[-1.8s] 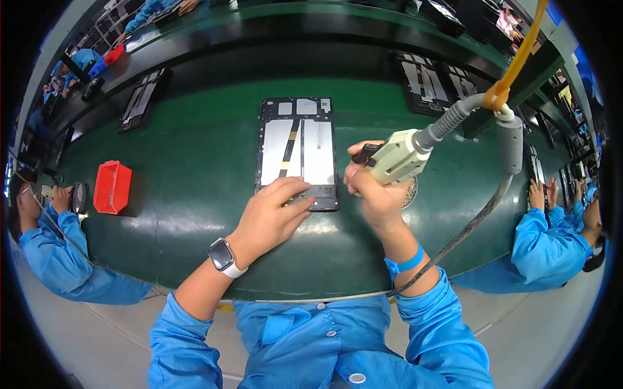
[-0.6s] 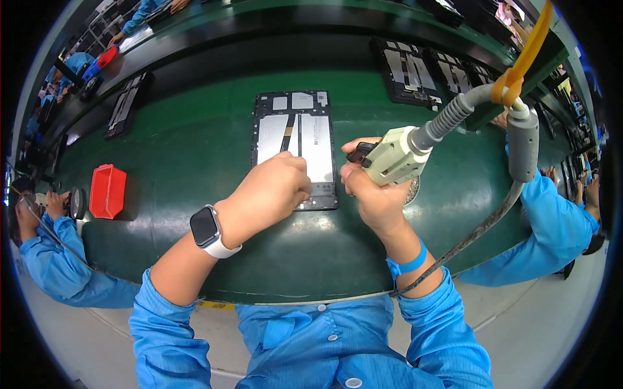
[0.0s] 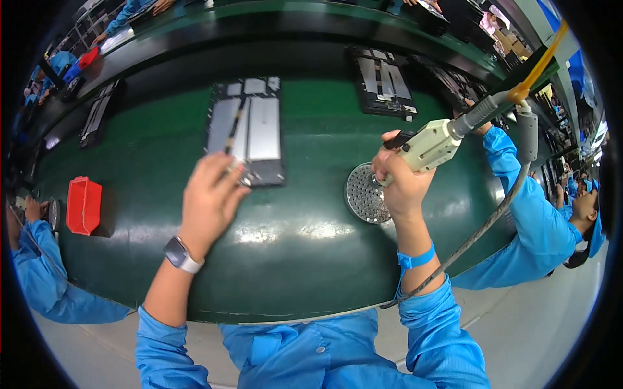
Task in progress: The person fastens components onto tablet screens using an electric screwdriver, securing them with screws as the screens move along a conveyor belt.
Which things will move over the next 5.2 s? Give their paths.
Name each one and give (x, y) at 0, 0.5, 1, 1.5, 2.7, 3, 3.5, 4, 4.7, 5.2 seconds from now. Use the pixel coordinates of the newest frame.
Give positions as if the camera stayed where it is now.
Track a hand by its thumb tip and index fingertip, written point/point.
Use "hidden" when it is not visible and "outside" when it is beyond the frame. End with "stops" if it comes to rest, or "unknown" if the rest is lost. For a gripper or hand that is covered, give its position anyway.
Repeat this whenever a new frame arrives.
pale green electric screwdriver: (429, 147) (425, 147) (431, 156) (418, 163) (442, 156) (438, 158) (440, 155) (455, 151) (436, 178) (430, 182)
tablet screen assembly: (246, 131) (214, 78) (213, 64) stops
tablet screen assembly: (383, 82) (383, 82) (383, 82) (383, 68) (314, 171) (312, 170) (317, 171) (313, 177) (304, 181) (304, 180)
left hand: (241, 189)/(238, 165) (199, 118)/(196, 103) (283, 138)/(287, 123) (367, 99)/(356, 80) (319, 247)/(324, 226) (307, 259)/(324, 249) (328, 237)/(339, 225) (330, 233)/(335, 226) (335, 234)/(335, 225) (335, 233)/(335, 225)
right hand: (383, 154)/(388, 136) (387, 152)/(391, 139) (390, 158)/(399, 144) (389, 163)/(397, 150) (404, 160)/(416, 141) (402, 163)/(410, 147) (402, 162)/(411, 144) (409, 157)/(415, 141) (379, 195)/(373, 169) (366, 202)/(367, 178)

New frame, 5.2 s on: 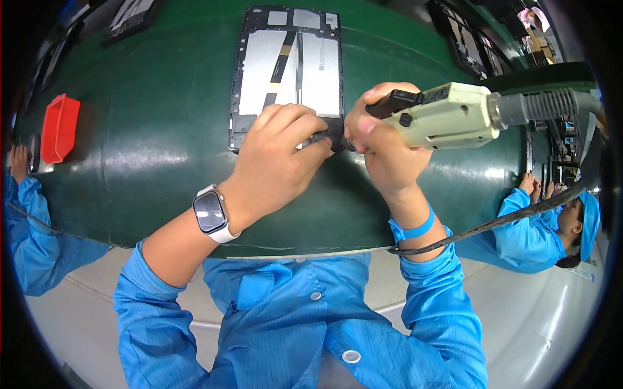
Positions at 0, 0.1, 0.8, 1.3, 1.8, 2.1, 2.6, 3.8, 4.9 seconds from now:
pale green electric screwdriver: (446, 117) (443, 115) (468, 84) (484, 88) (423, 68) (418, 69) (480, 88) (383, 49) (393, 57)
tablet screen assembly: (288, 78) (291, 77) (306, 64) (287, 57) (260, 70) (254, 73) (289, 66) (179, 65) (202, 70)
left hand: (320, 155)/(321, 145) (317, 155)/(319, 145) (306, 148)/(303, 127) (298, 143)/(297, 109) (300, 138)/(299, 109) (297, 135)/(299, 110) (297, 137)/(303, 118) (227, 137)/(229, 117) (227, 116)/(228, 109)
right hand: (363, 121)/(368, 92) (363, 120)/(370, 90) (421, 79)/(422, 66) (428, 77)/(428, 61) (344, 79)/(338, 51) (333, 86)/(332, 59) (395, 76)/(401, 52) (316, 60)/(320, 34) (320, 64)/(326, 40)

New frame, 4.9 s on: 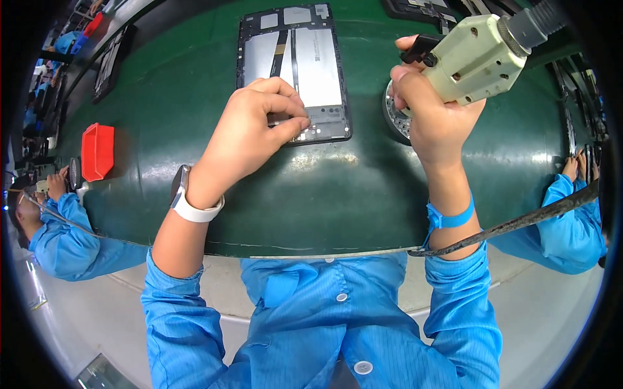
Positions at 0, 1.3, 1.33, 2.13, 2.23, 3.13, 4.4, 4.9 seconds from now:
pale green electric screwdriver: (473, 60) (480, 62) (481, 63) (454, 73) (454, 78) (450, 82) (463, 80) (489, 82)
tablet screen assembly: (293, 73) (288, 91) (291, 91) (202, 37) (191, 22) (139, 25) stops
tablet screen assembly: (419, 8) (419, 8) (419, 8) (419, 8) (419, 8) outside (299, 109) (303, 60)
left hand: (300, 124)/(300, 116) (302, 120)/(302, 112) (302, 120)/(303, 111) (205, 103)/(210, 83) (192, 76)/(195, 61) (354, 19)/outside (315, 197)/(308, 172) (333, 144)/(331, 115)
right hand: (403, 68)/(406, 43) (406, 69)/(407, 39) (407, 69)/(408, 40) (391, 78)/(399, 49) (397, 84)/(415, 54) (399, 81)/(406, 60) (411, 86)/(435, 57) (426, 79)/(447, 52)

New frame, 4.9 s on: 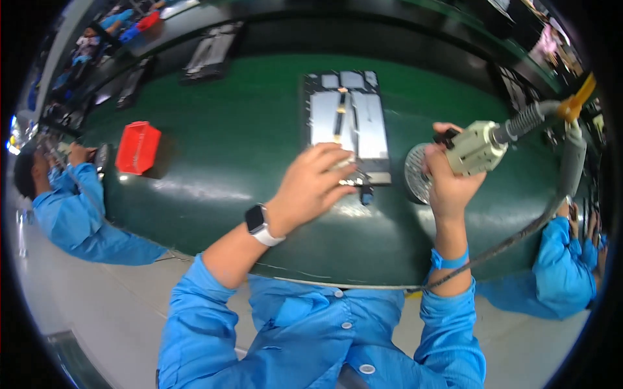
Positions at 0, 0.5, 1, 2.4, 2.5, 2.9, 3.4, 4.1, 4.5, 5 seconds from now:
pale green electric screwdriver: (474, 150) (474, 144) (477, 139) (474, 143) (474, 142) (480, 147) (450, 135) (494, 151) (479, 140) (480, 143)
tablet screen assembly: (346, 126) (347, 131) (357, 132) (345, 129) (346, 129) (336, 128) stops
left hand: (352, 191)/(354, 168) (348, 196)/(364, 185) (363, 184)/(370, 175) (360, 185)/(365, 176) stops
right hand: (427, 148)/(445, 128) (434, 144)/(442, 129) (435, 140)/(442, 128) (434, 147)/(437, 136) (434, 147)/(436, 134) (428, 146)/(433, 125) (398, 145)/(401, 128) (453, 147)/(456, 129) (440, 138)/(444, 127) (439, 139)/(444, 129)

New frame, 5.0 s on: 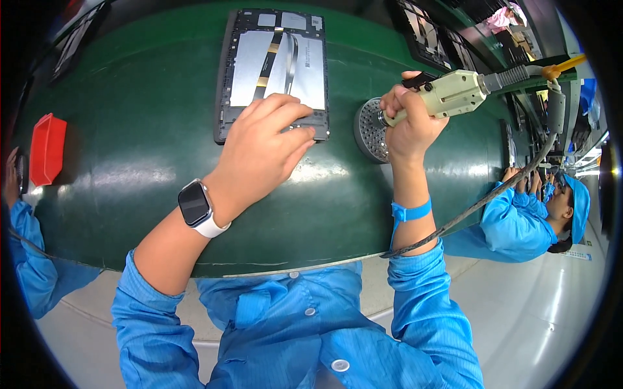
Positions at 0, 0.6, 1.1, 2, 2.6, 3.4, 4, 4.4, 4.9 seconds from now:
pale green electric screwdriver: (451, 95) (451, 95) (473, 100) (392, 73) (433, 84) (420, 80) (413, 79) stops
tablet screen assembly: (274, 74) (275, 75) (274, 74) (272, 70) (277, 71) (282, 73) (281, 71) (283, 69) (287, 69)
left hand: (307, 145)/(308, 135) (307, 143)/(310, 133) (302, 145)/(314, 114) (296, 131)/(300, 123) (289, 142)/(293, 125) (298, 152)/(298, 131) (278, 157)/(286, 134) (287, 152)/(292, 128) (288, 144)/(293, 131)
right hand: (401, 87)/(406, 76) (401, 88)/(406, 75) (413, 86)/(416, 69) (316, 91)/(320, 66) (369, 84)/(373, 61) (357, 89)/(365, 67) stops

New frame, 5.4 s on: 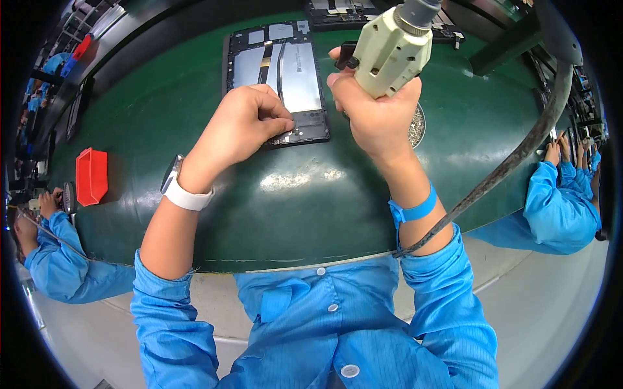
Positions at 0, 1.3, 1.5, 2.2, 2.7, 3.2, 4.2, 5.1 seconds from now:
tablet screen assembly: (275, 83) (275, 85) (276, 87) (274, 85) (275, 87) (274, 81) (264, 92) (267, 97)
left hand: (285, 125)/(284, 122) (284, 126)/(285, 122) (287, 125)/(287, 123) (285, 125)/(286, 121) (284, 124)/(284, 120) (288, 136)/(294, 122) (278, 160)/(291, 141) (280, 166)/(280, 147)
right hand: (338, 80)/(335, 58) (335, 75)/(335, 54) (335, 76)/(336, 56) (338, 79)/(335, 57) (339, 77)/(336, 57) (337, 72)/(337, 48) (319, 153)/(315, 143) (319, 162)/(306, 147)

